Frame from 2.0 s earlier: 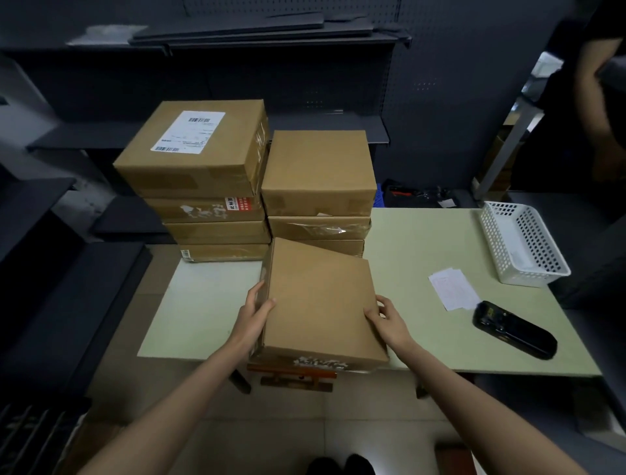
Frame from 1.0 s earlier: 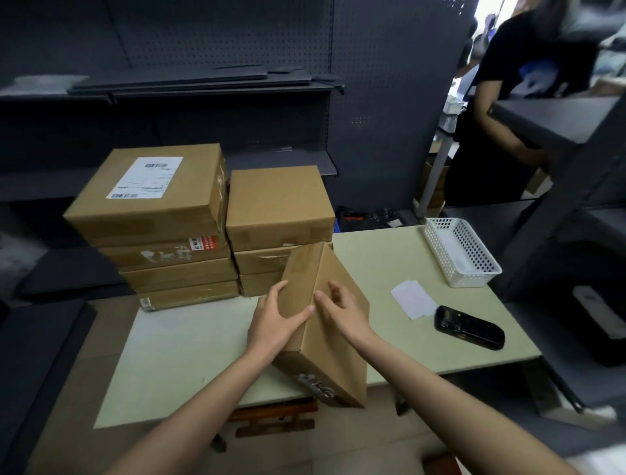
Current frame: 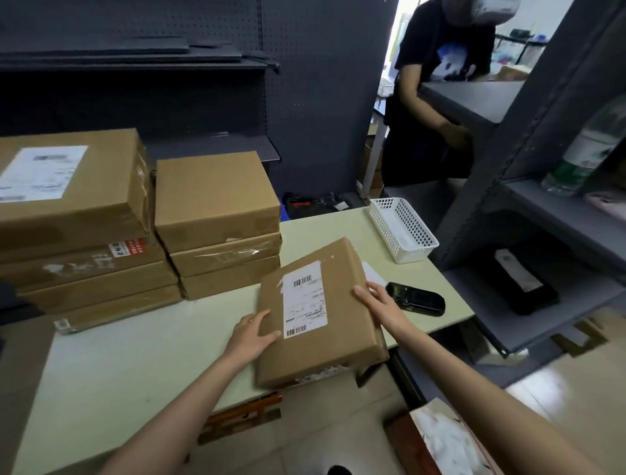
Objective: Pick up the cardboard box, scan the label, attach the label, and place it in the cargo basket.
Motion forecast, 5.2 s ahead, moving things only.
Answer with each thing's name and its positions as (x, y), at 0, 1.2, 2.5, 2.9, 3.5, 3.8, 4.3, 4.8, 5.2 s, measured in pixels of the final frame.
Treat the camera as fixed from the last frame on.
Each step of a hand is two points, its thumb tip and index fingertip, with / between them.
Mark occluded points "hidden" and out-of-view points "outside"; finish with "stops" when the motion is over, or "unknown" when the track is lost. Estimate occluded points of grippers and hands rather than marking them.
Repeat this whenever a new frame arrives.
cardboard box with torn shipping label: (318, 313) (308, 309) (332, 299) (303, 293) (288, 308) (289, 313) (287, 314) (327, 320) (320, 314)
black handheld barcode scanner: (416, 299) (416, 299) (408, 295) (390, 291) (366, 314) (370, 321) (378, 316) (406, 304) (402, 300)
left hand: (280, 330)/(268, 308) (272, 314)/(251, 303) (295, 306)/(271, 291) (268, 303)/(238, 281) (254, 323)/(223, 291) (255, 328)/(225, 294) (250, 325)/(218, 299) (286, 325)/(266, 307) (282, 324)/(262, 315)
right hand: (355, 289)/(362, 283) (348, 298)/(339, 295) (404, 307)/(409, 285) (381, 295)/(391, 281) (354, 317)/(369, 307) (362, 323)/(368, 313) (369, 328)/(381, 300) (399, 316)/(409, 292) (401, 314)/(404, 290)

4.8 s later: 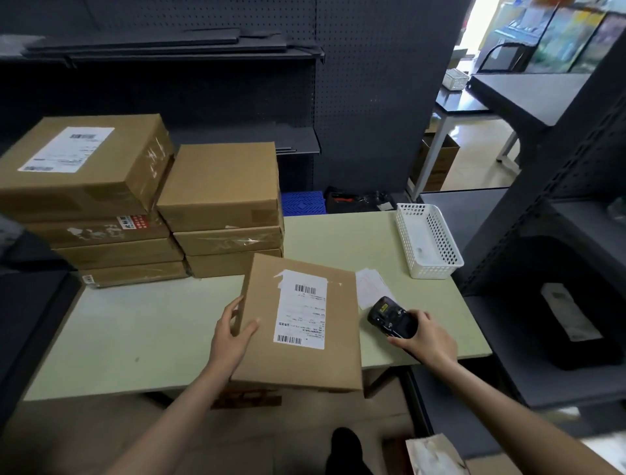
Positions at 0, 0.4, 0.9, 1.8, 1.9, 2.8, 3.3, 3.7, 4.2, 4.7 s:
small white sticker label: hidden hidden hidden (363, 279) (365, 278) (333, 259) (309, 264) (299, 269) (295, 273) (294, 275)
left hand: (258, 319)/(244, 298) (259, 318)/(244, 305) (272, 314)/(249, 305) (266, 311)/(245, 299) (262, 308)/(243, 297) (294, 271)/(294, 276) (300, 262)/(300, 267) (291, 263)/(291, 269) (286, 268)/(285, 274) (285, 270)/(283, 275)
right hand: (387, 336)/(408, 312) (394, 334)/(407, 309) (383, 302)/(390, 288) (374, 284)/(379, 288) (374, 283)/(380, 288) (342, 267)/(348, 277) (321, 269)/(322, 277) (327, 251)/(323, 251) (322, 258)/(319, 260) (322, 260)/(319, 263)

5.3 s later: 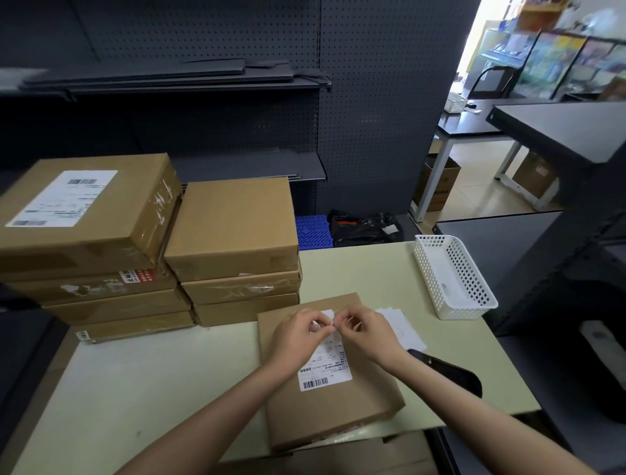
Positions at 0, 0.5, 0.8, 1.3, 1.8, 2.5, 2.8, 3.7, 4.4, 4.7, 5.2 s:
small white sticker label: (325, 321) (335, 316) (340, 298) (348, 294) (392, 292) (360, 302) (351, 315) (336, 306) (339, 306) (339, 306) (334, 304)
translucent label backing paper: hidden hidden (382, 314) (431, 335) (466, 283) hidden hidden hidden hidden hidden hidden
left hand: (335, 326)/(332, 327) (323, 313)/(327, 316) (318, 300)/(321, 302) (344, 294)/(348, 293) (377, 289)/(379, 290) (341, 300)/(348, 297) (333, 311)/(339, 308) (321, 301)/(323, 298) (326, 296)/(326, 293) (326, 297)/(326, 291) (319, 316)/(317, 299)
right hand: (337, 325)/(335, 329) (356, 320)/(354, 324) (403, 326)/(403, 329) (445, 329)/(446, 336) (480, 283)/(480, 288) (425, 284)/(425, 284) (369, 306)/(369, 308) (356, 299)/(358, 301) (357, 303)/(359, 304) (358, 304)/(360, 305) (364, 308)/(363, 308)

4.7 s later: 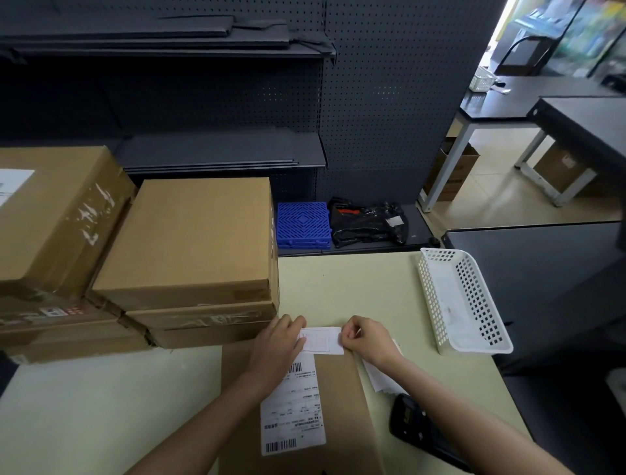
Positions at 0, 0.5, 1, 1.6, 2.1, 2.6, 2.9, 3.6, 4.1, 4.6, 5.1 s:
cardboard box with torn shipping label: (298, 407) (298, 407) (298, 407) (298, 407) (288, 412) (287, 408) (286, 436) outside hidden hidden hidden
small white sticker label: (321, 341) (315, 337) (309, 338) (307, 339) (306, 339) (307, 344) (301, 367) (54, 457) hidden hidden hidden
left hand: (305, 332)/(306, 322) (297, 351)/(295, 331) (290, 359)/(287, 332) (289, 352)/(286, 329) (260, 374)/(248, 348) (235, 435)/(210, 420) outside/(202, 462) outside unknown
right hand: (344, 339)/(346, 340) (350, 346)/(349, 346) (335, 335)/(332, 332) (326, 352)/(321, 327) (331, 359)/(332, 331) (339, 397)/(344, 368) (342, 424)/(343, 389) outside/(161, 432) outside unknown

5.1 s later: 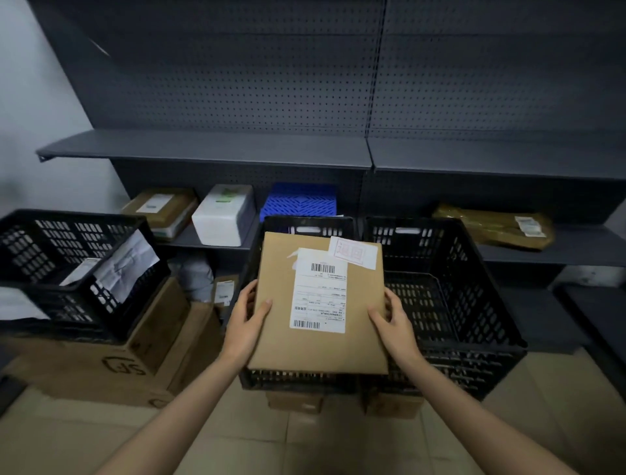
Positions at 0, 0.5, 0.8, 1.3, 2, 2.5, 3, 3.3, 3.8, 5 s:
cardboard box with torn shipping label: (320, 303) (312, 249) (307, 234) (306, 237) (298, 237) (297, 227) (311, 236) (311, 236) hidden hidden
small white sticker label: (353, 253) (336, 219) (331, 212) (329, 224) (321, 227) (323, 227) (323, 227) (323, 227) hidden hidden
left hand: (269, 297)/(259, 279) (268, 250)/(262, 242) (276, 237)/(266, 229) (288, 244)/(273, 234) (285, 250)/(270, 234) (310, 237)/(306, 224) (409, 260)/(417, 247) (498, 354)/(512, 342) outside outside
right hand: (369, 306)/(384, 285) (353, 254)/(362, 242) (345, 240)/(353, 230) (337, 250)/(347, 239) (327, 250)/(340, 240) (338, 239)/(345, 227) (430, 266)/(429, 263) (547, 377)/(538, 365) outside unknown

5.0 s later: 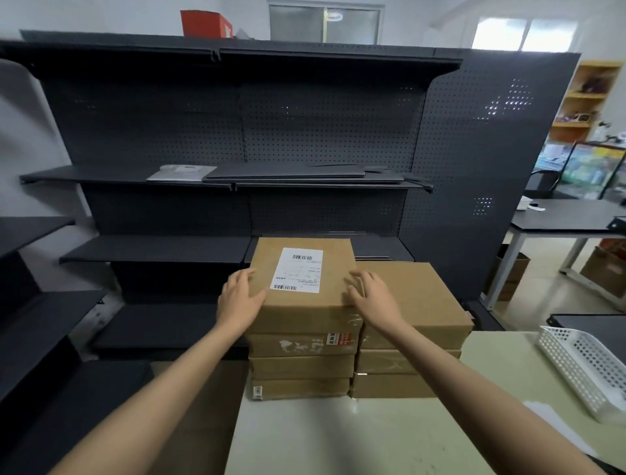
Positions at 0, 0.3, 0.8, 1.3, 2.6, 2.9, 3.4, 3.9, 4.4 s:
cardboard box with white shipping label: (301, 282) (301, 280) (319, 274) (428, 307) outside (537, 456) (521, 451) (539, 459) (551, 456)
left hand: (266, 286)/(254, 268) (264, 282)/(244, 273) (272, 278)/(260, 263) (372, 296)/(353, 280) (557, 443)/(491, 408) (509, 424)/(461, 390) (507, 434)/(463, 404) (513, 451)/(469, 425) (527, 445)/(485, 421)
right hand: (349, 284)/(351, 272) (348, 280)/(361, 270) (375, 277)/(382, 265) (512, 333)/(514, 314) outside outside/(585, 461) (570, 464)/(553, 442) outside/(614, 467) outside/(620, 470)

